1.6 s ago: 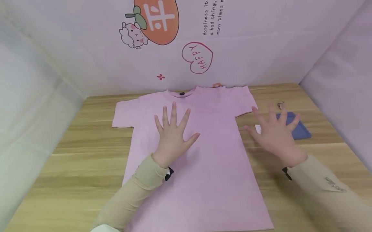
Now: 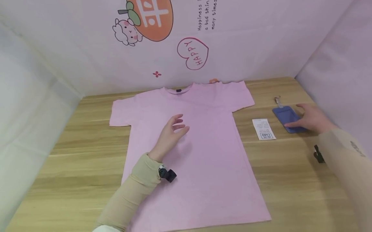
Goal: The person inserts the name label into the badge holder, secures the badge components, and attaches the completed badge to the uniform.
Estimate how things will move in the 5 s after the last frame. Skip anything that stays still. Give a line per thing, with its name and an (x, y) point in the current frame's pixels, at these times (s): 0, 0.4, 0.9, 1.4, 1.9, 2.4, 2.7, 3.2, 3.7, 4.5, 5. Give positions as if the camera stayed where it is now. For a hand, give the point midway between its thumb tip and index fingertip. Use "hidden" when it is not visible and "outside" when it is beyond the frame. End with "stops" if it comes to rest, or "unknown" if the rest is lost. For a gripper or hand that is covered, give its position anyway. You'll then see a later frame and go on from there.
blue badge holder: (289, 119) (289, 120) (293, 120) (291, 121) (290, 116) (276, 112) (263, 112) (242, 114) (227, 116) (212, 119) (210, 122)
metal badge clip with clear strap: (278, 101) (278, 102) (278, 103) (278, 103) (273, 100) (261, 94) (248, 93) (227, 95) (213, 97) (200, 99) (198, 102)
left hand: (190, 121) (190, 122) (191, 123) (194, 123) (197, 120) (199, 119) (201, 120) (203, 119) (205, 118) stops
right hand: (296, 115) (294, 117) (297, 118) (299, 119) (296, 114) (282, 108) (270, 108) (251, 110) (237, 113) (223, 115) (220, 119)

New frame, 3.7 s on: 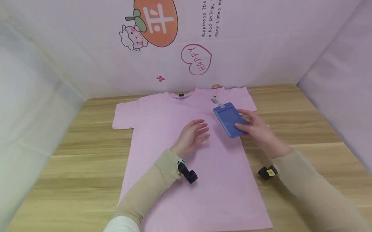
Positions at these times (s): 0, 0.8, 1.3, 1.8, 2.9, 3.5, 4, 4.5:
blue badge holder: (230, 120) (215, 123) (213, 126) (209, 131) (207, 145) (206, 150) (206, 143) (203, 125)
metal badge clip with clear strap: (216, 101) (203, 104) (201, 107) (203, 110) (218, 123) (219, 130) (220, 125) (226, 120)
left hand: (207, 122) (208, 120) (208, 123) (205, 125) (207, 134) (208, 138) (206, 135) (181, 120)
right hand: (240, 117) (225, 120) (222, 124) (229, 119) (223, 123) (223, 127) (223, 123) (231, 121)

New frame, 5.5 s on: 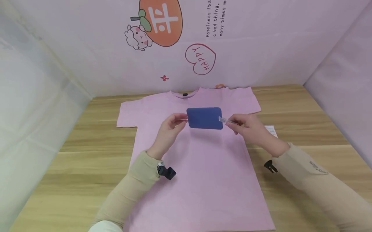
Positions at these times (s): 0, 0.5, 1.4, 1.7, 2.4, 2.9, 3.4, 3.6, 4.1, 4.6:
blue badge holder: (205, 118) (202, 127) (202, 148) (200, 151) (200, 151) (203, 155) (206, 155) (207, 155) (205, 151) (207, 152)
metal badge clip with clear strap: (227, 121) (221, 127) (216, 125) (213, 127) (212, 126) (213, 129) (212, 128) (213, 128) (215, 124) (215, 124)
left hand: (189, 119) (206, 122) (212, 132) (212, 133) (212, 133) (215, 136) (214, 137) (216, 138) (213, 133) (212, 135)
right hand: (230, 126) (226, 130) (217, 125) (216, 126) (215, 123) (215, 125) (216, 124) (217, 124) (219, 121) (219, 120)

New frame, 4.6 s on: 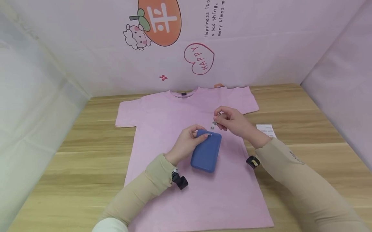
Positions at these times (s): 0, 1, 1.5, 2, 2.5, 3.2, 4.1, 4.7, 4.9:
blue badge holder: (206, 151) (205, 152) (193, 147) (183, 145) (181, 143) (181, 142) (182, 144) stops
metal badge clip with clear strap: (214, 123) (216, 126) (219, 127) (215, 135) (210, 140) stops
left hand: (211, 134) (210, 135) (198, 132) (187, 129) (184, 128) (183, 128) (184, 129) stops
right hand: (218, 119) (219, 122) (222, 123) (220, 132) (214, 136) (212, 138) (213, 137) (213, 135) (213, 133)

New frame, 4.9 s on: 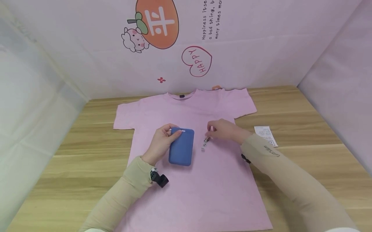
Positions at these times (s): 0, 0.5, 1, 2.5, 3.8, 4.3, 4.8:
blue badge holder: (181, 146) (184, 147) (187, 147) (190, 147) (192, 138) (193, 140) (192, 142)
left hand: (185, 132) (187, 132) (190, 132) (195, 134) (192, 139) (193, 140) (192, 143)
right hand: (211, 135) (209, 128) (205, 127) (201, 136) (207, 127) (209, 129) (208, 132)

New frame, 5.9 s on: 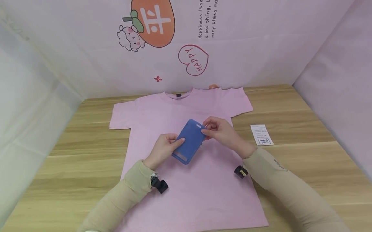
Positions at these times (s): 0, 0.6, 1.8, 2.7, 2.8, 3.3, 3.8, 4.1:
right hand: (206, 130) (207, 129) (210, 128) (214, 128) (214, 128) (216, 127) (219, 127) (219, 126)

